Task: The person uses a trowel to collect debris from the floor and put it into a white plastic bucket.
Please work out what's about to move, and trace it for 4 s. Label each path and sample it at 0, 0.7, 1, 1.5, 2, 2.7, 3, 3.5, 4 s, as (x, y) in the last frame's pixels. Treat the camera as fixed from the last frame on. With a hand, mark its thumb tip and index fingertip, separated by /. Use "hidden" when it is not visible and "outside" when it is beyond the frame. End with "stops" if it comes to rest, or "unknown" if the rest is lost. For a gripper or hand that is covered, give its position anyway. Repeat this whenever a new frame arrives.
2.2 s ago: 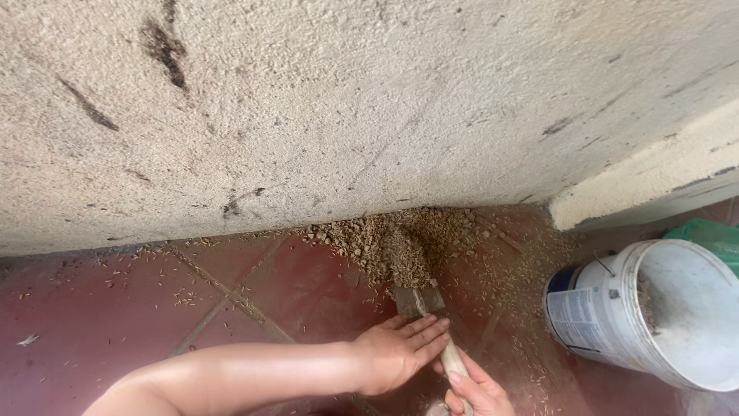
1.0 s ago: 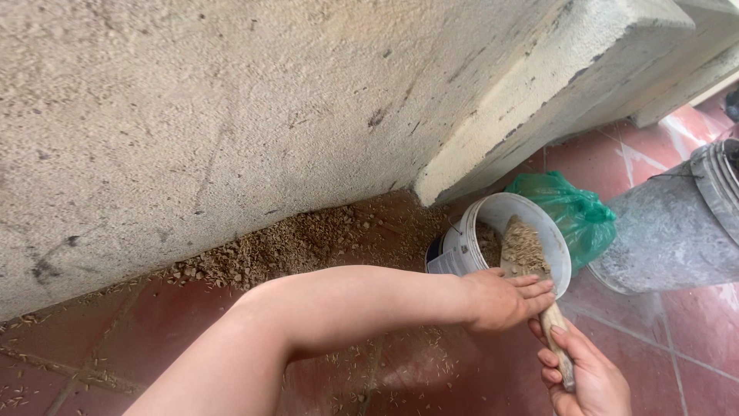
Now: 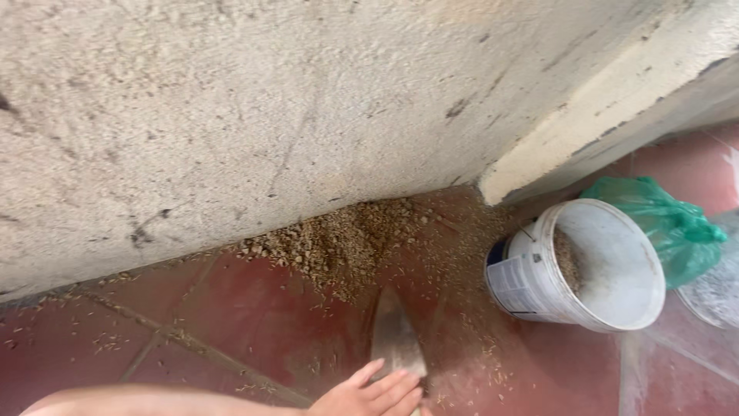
metal trowel with wooden handle: (400, 352) (366, 288) (371, 294) (426, 287) (582, 293) (624, 300) (627, 282) (412, 327) (374, 279)
left hand: outside/(418, 391) (339, 329)/(378, 298) (355, 348)/(383, 313) (399, 342)/(446, 312) (568, 348)/(613, 329) (589, 333)/(640, 307) (560, 337)/(612, 306) (392, 395)/(415, 357) (351, 325)/(383, 289)
right hand: (433, 393)/(437, 359) (373, 336)/(378, 311) (381, 353)/(386, 327) (443, 362)/(446, 327) (599, 364)/(591, 330) (638, 346)/(643, 321) (590, 356)/(630, 327) (409, 372)/(420, 348) (369, 326)/(382, 299)

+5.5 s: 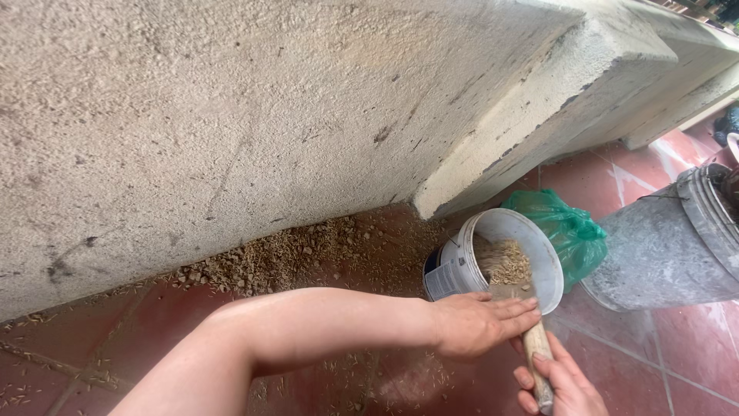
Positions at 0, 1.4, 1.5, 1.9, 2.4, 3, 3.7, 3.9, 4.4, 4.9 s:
metal trowel with wooden handle: (521, 300) (282, 366) (284, 346) (308, 297) (333, 302) (477, 280) (554, 240) (504, 265) (345, 332) (314, 312)
left hand: (498, 339)/(539, 314) outside/(310, 383) (297, 413)/(309, 363) (285, 398)/(317, 318) (314, 387)/(340, 337) (442, 347)/(499, 313) (506, 348)/(550, 271) (487, 375)/(537, 296) (341, 409)/(342, 368) (300, 368)/(316, 336)
right hand: (541, 359)/(537, 329) (354, 374)/(344, 360) (356, 357)/(348, 343) (357, 325)/(356, 308) (376, 358)/(377, 334) (510, 351)/(508, 332) (556, 315)/(578, 280) (525, 347)/(551, 306) (338, 393)/(343, 367) (306, 364)/(318, 338)

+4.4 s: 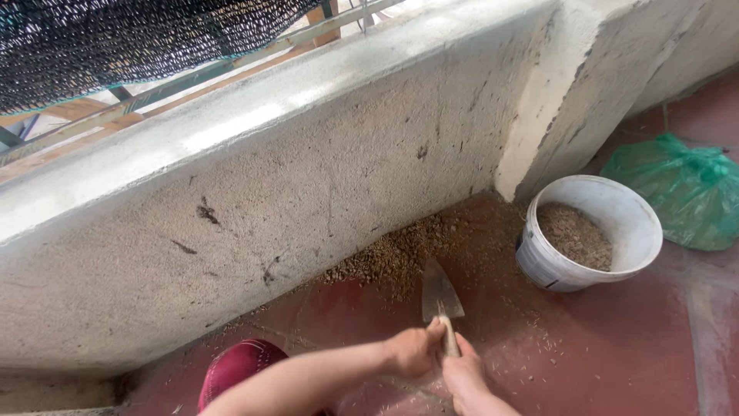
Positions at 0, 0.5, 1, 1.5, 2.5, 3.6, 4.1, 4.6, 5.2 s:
metal trowel with wooden handle: (441, 305) (421, 293) (417, 296) (447, 279) (560, 254) (501, 269) (450, 269) (416, 288) (435, 277)
left hand: (433, 354)/(436, 329) (411, 332)/(422, 310) (409, 322)/(422, 311) (445, 311)/(460, 299) (525, 288)/(540, 264) (464, 302)/(471, 301) (434, 299)/(436, 298) (406, 307)/(410, 302) (428, 296)/(431, 286)
right hand: (441, 349)/(445, 332) (422, 332)/(429, 313) (417, 335)/(420, 314) (453, 328)/(457, 303) (555, 300)/(546, 286) (479, 312)/(500, 291) (446, 317)/(456, 290) (408, 323)/(413, 300) (428, 326)/(438, 296)

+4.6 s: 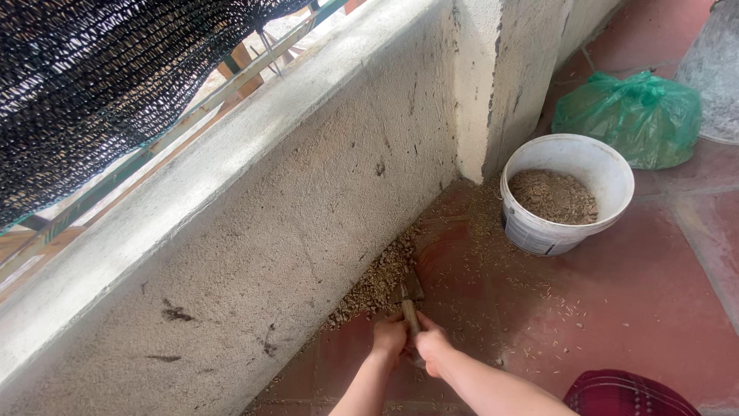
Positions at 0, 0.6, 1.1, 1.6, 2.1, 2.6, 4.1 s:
metal trowel with wooden handle: (410, 297) (424, 282) (489, 221) (556, 218) (573, 211) (513, 215) (417, 297)
left hand: (406, 321)/(409, 313) (423, 304)/(423, 292) (482, 247)/(478, 234) (562, 227)/(543, 211) (579, 230)/(558, 215) (521, 266)/(510, 252) (441, 317)/(439, 317)
right hand: (412, 337)/(410, 310) (433, 336)/(433, 300) (486, 281)/(492, 244) (547, 245)/(539, 231) (559, 250)/(554, 233) (526, 283)/(524, 250) (450, 331)/(451, 306)

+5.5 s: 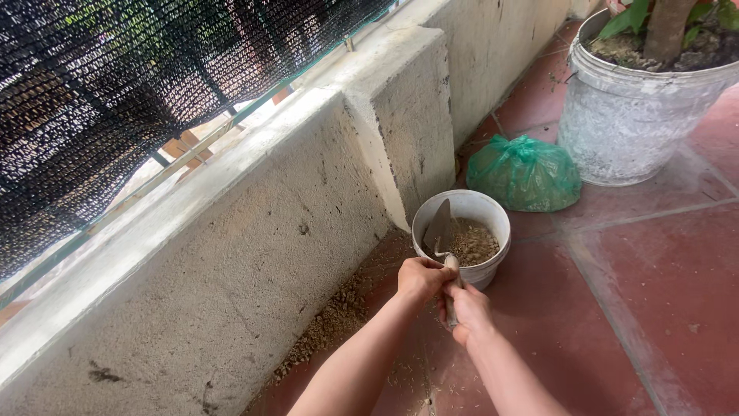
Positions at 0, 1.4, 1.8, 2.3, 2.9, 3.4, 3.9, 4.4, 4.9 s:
metal trowel with wooden handle: (445, 246) (329, 371) (354, 339) (359, 327) (369, 280) (423, 238) (439, 248) (352, 317) (341, 356)
left hand: (453, 271)/(441, 272) (352, 374)/(356, 378) (369, 350)/(369, 352) (377, 346)/(380, 345) (386, 304)/(389, 302) (436, 264)/(431, 263) (450, 274)/(440, 273) (374, 334)/(380, 336) (362, 360)/(366, 364)
right hand: (446, 283)/(442, 278) (351, 379)/(355, 373) (375, 359)/(377, 348) (381, 358)/(385, 336) (384, 317)/(386, 301) (428, 279)/(433, 268) (441, 281)/(438, 280) (379, 340)/(379, 340) (360, 366)/(364, 358)

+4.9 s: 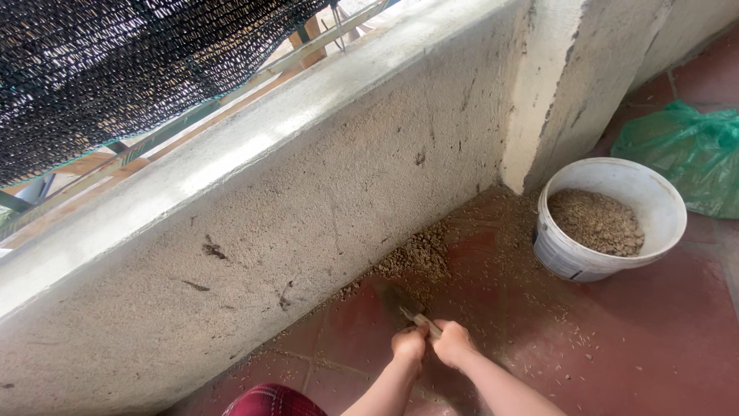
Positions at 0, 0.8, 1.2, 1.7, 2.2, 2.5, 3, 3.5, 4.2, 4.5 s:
metal trowel with wooden handle: (408, 313) (448, 283) (453, 274) (501, 233) (586, 236) (561, 239) (489, 279) (462, 265) (419, 266) (428, 266)
left hand: (425, 322)/(426, 326) (458, 305)/(457, 307) (464, 299)/(468, 301) (508, 270)/(504, 267) (598, 270)/(572, 260) (560, 271)/(542, 264) (464, 313)/(464, 309) (426, 292)/(429, 295) (392, 285)/(394, 285) (406, 281)/(408, 284)
right hand: (428, 332)/(430, 323) (465, 323)/(472, 303) (469, 320)/(477, 296) (508, 294)/(516, 270) (570, 271)/(563, 271) (547, 282)/(539, 277) (465, 319)/(482, 304) (434, 297)/(451, 287) (391, 298)/(410, 280) (405, 296)/(425, 277)

